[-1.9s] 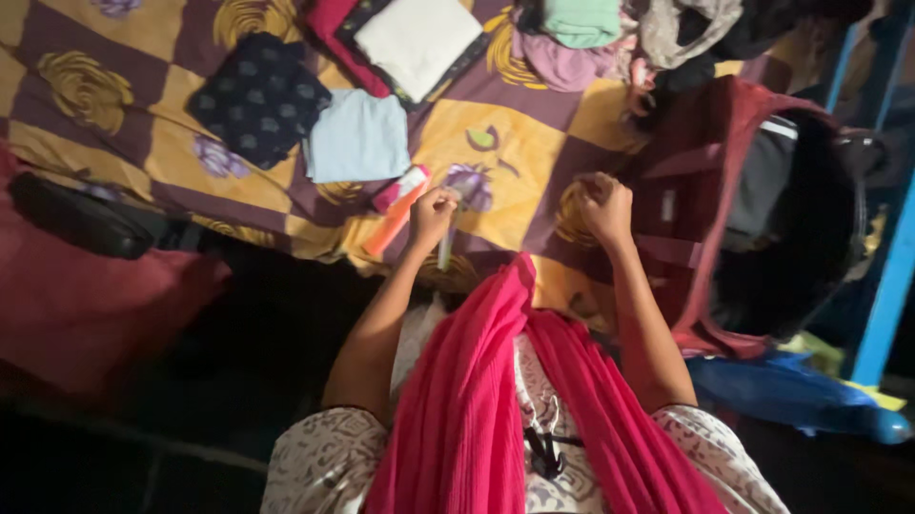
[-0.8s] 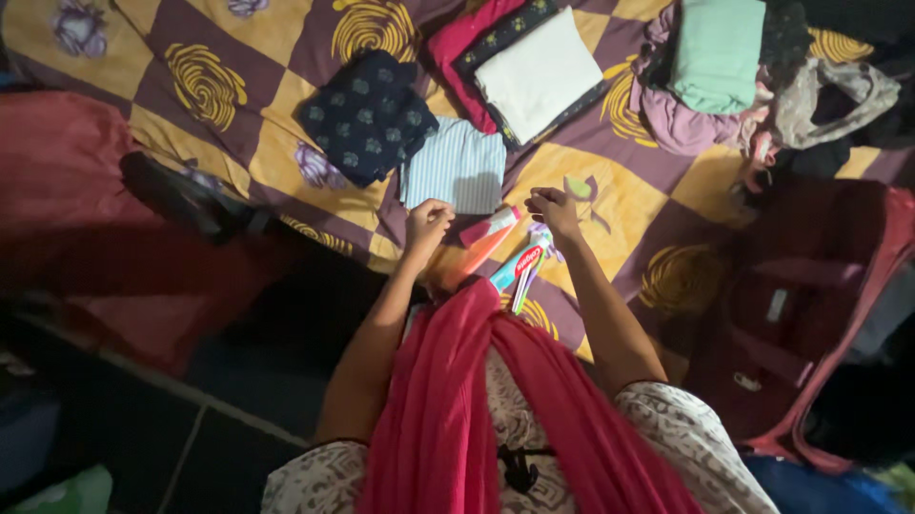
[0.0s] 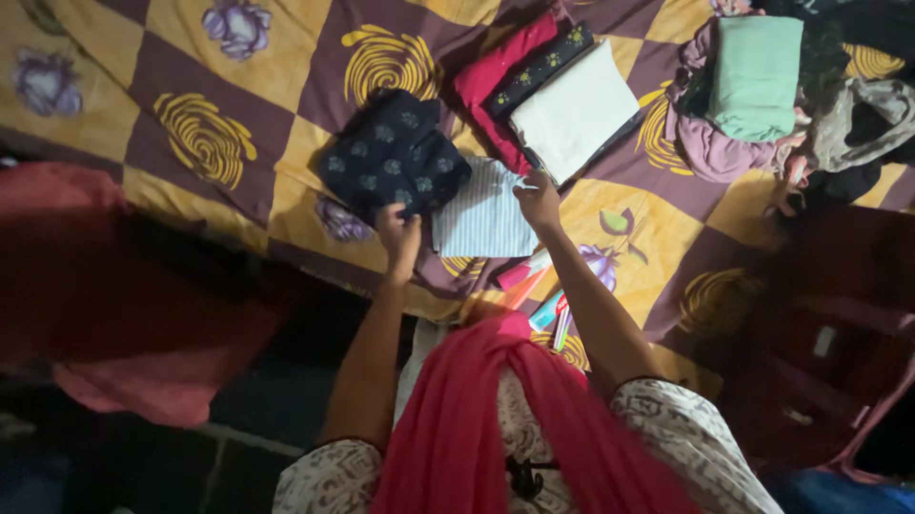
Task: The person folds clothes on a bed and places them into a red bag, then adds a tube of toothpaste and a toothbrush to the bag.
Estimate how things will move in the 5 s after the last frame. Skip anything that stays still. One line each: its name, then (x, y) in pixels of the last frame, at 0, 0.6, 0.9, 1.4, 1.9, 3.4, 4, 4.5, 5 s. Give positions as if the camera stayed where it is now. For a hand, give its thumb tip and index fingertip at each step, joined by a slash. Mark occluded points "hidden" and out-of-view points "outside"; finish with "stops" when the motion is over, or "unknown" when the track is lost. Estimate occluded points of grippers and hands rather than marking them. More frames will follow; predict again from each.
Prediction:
navy floral folded garment: (392, 157) (390, 172) (388, 173) (415, 213) (736, 370) (696, 319) (677, 314) (652, 303) (615, 277)
white folded cloth: (575, 111) (576, 134) (585, 133) (635, 229) (715, 353) (670, 364) (649, 363) (686, 378) (612, 298)
left hand: (416, 213)/(402, 205) (378, 210)/(349, 208) (376, 214)/(362, 211) (417, 230)/(400, 205) (667, 349)/(670, 316) (645, 376)/(689, 341) (656, 350)/(670, 325) (569, 255)/(591, 252) (534, 254)/(557, 247)
right hand: (515, 187)/(530, 168) (503, 126)/(554, 127) (518, 142)/(545, 136) (655, 271)/(652, 257) (742, 413)/(745, 394) (696, 421)/(686, 414) (680, 393)/(666, 392) (702, 416)/(717, 406) (642, 345)/(641, 335)

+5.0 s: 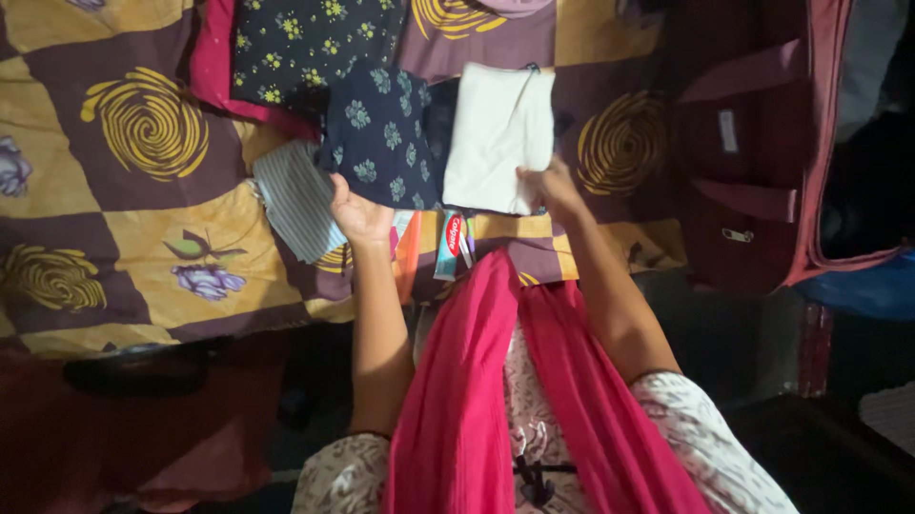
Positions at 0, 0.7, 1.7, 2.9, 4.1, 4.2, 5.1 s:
navy floral folded garment: (400, 138) (481, 140) (479, 146) (698, 162) outside outside outside
white folded cloth: (499, 138) (491, 81) (488, 82) (802, 82) outside outside outside
left hand: (333, 171)/(352, 147) (529, 178)/(526, 166) (462, 181)/(413, 158) (633, 176)/(629, 132) (904, 150)/outside (910, 149)/outside outside
right hand: (522, 173)/(521, 162) (528, 167)/(525, 157) (542, 120)/(559, 112) (755, 211)/(740, 184) outside outside outside

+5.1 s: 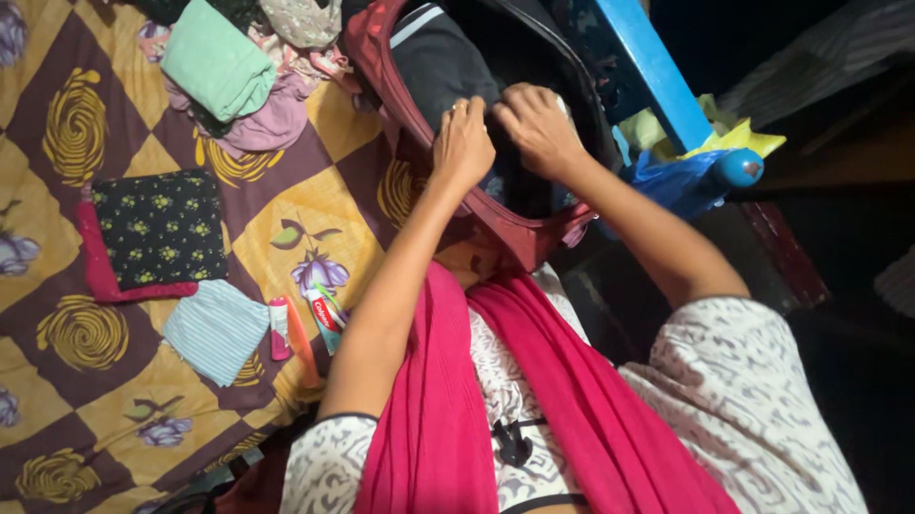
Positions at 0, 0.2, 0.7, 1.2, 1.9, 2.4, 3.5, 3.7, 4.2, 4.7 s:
navy floral folded garment: (518, 160) (532, 138) (533, 163) (538, 182) (523, 177) (532, 163) (560, 133) stops
left hand: (479, 129)/(480, 106) (493, 121)/(502, 75) (492, 96)/(496, 55) (481, 93)/(484, 49) (492, 108)/(492, 47) (507, 181)/(504, 171) (375, 293)/(374, 288) (350, 344)/(350, 341) (308, 457)/(309, 453) (298, 490)/(299, 487)
right hand: (520, 138)/(497, 108) (514, 175)/(522, 128) (523, 189)/(514, 145) (504, 199)/(517, 139) (535, 197)/(571, 133) (532, 188)/(557, 118) (463, 186)/(470, 160) (412, 242)/(409, 231) (364, 344)/(363, 337) (372, 378)/(372, 379)

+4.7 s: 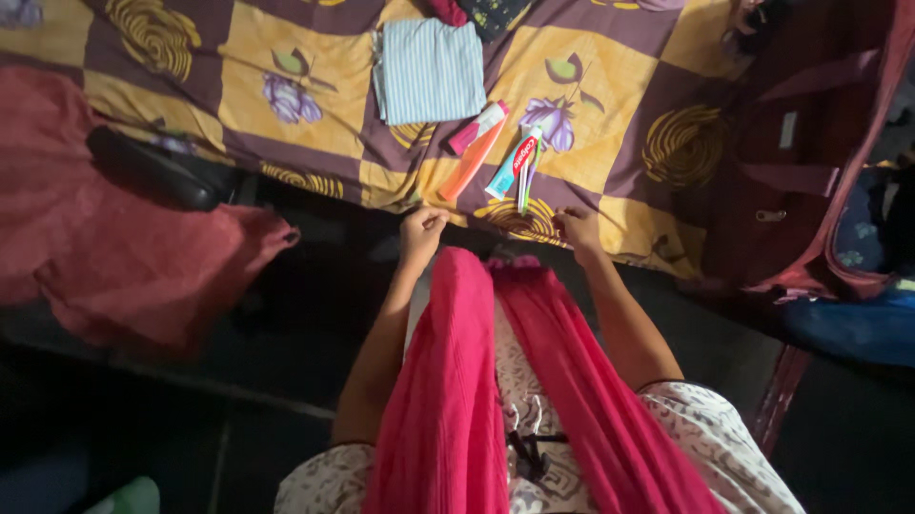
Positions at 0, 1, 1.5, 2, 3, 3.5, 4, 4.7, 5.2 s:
red duffel bag: (815, 157) (815, 157) (815, 157) (815, 157) (815, 157) outside outside outside outside
Colgate toothpaste tube: (516, 161) (552, 154) (515, 140) (602, 89) outside outside outside outside outside
left hand: (444, 214)/(444, 213) (424, 196)/(425, 196) (431, 189)/(434, 190) (610, 77)/(612, 78) outside outside outside outside (884, 2)/outside
right hand: (557, 211)/(553, 211) (516, 171)/(519, 163) (507, 164)/(507, 155) (597, 127)/(616, 112) outside outside outside outside outside

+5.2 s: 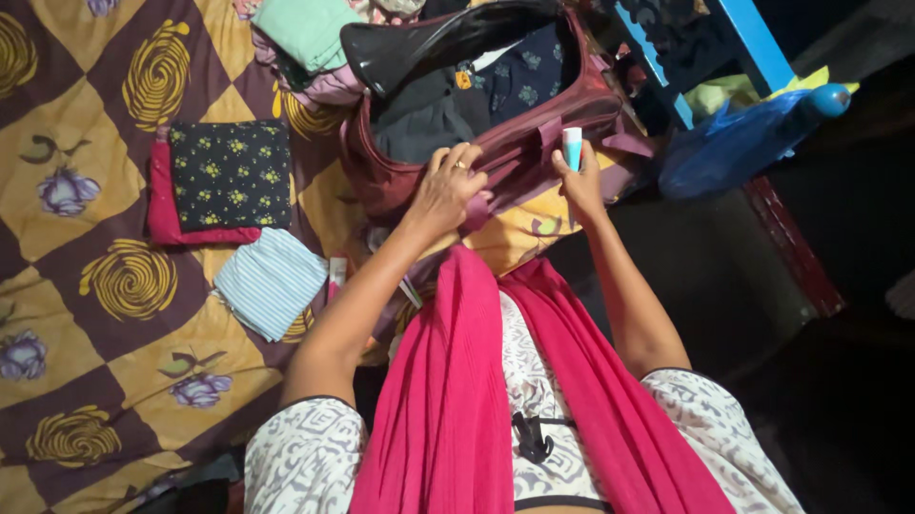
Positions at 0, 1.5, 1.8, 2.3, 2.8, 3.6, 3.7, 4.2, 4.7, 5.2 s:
red duffel bag: (486, 117) (420, 149) (420, 149) (420, 149) (420, 149) (425, 147) (426, 147) (423, 150) (431, 154) (431, 151)
Colgate toothpaste tube: (572, 150) (486, 191) (472, 183) (497, 172) (492, 183) (496, 199) (489, 198) (521, 217) (541, 231) (511, 214)
left hand: (488, 190)/(479, 181) (414, 219)/(395, 198) (417, 221)/(398, 191) (411, 242)/(400, 233) (410, 215)/(390, 188) (403, 219)/(396, 206) (406, 221)/(399, 211) (421, 228)/(407, 219) (419, 232)/(401, 181) (424, 235)/(404, 179)
right hand: (557, 152)/(564, 149) (470, 184)/(466, 170) (464, 164)/(465, 153) (497, 159)/(515, 116) (497, 170)/(515, 136) (458, 195)/(448, 178) (458, 196)/(445, 178) (461, 214)/(454, 204) (473, 213)/(468, 205) (482, 191)/(486, 168)

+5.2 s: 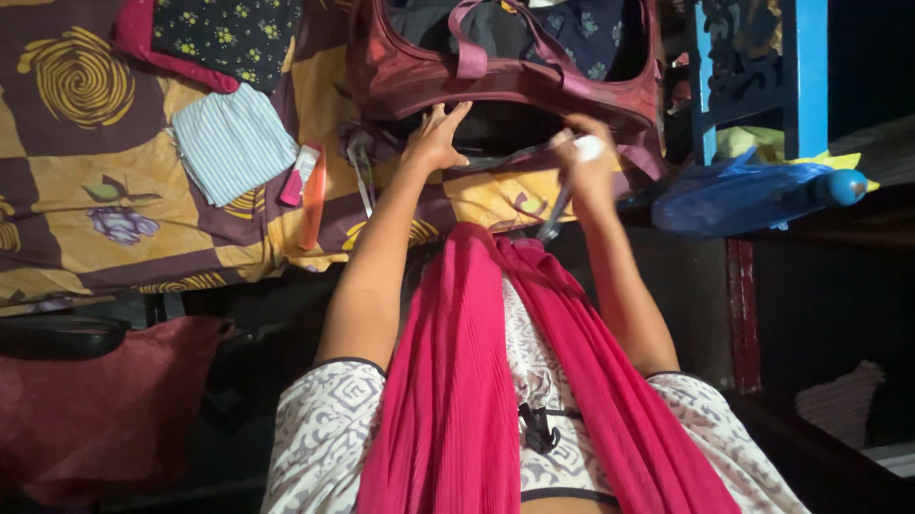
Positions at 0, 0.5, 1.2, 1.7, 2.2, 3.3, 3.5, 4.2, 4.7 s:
red duffel bag: (508, 79) (509, 76) (517, 80) (518, 77) (522, 69) (539, 46) stops
Colgate toothpaste tube: (572, 183) (536, 125) (458, 121) (424, 112) (412, 123) (423, 121) stops
pair of green and white toothbrushes: (363, 180) (363, 180) (363, 180) (363, 180) (363, 180) (363, 180) (363, 180) (366, 166) (340, 178)
left hand: (464, 168)/(468, 98) (462, 169)/(465, 102) (443, 143)/(433, 143) (418, 172)/(410, 140) (417, 176)/(405, 131) (354, 244)/(352, 240) (334, 253)/(333, 249) (289, 264)/(289, 260) (301, 242)/(303, 238)
right hand: (555, 146)/(571, 123) (569, 111)/(569, 102) (459, 134)/(452, 109) (422, 120)/(418, 96) (410, 125)/(393, 110) (403, 203)/(400, 200) (391, 199)/(389, 194) (367, 181)/(384, 179) (351, 205)/(361, 201)

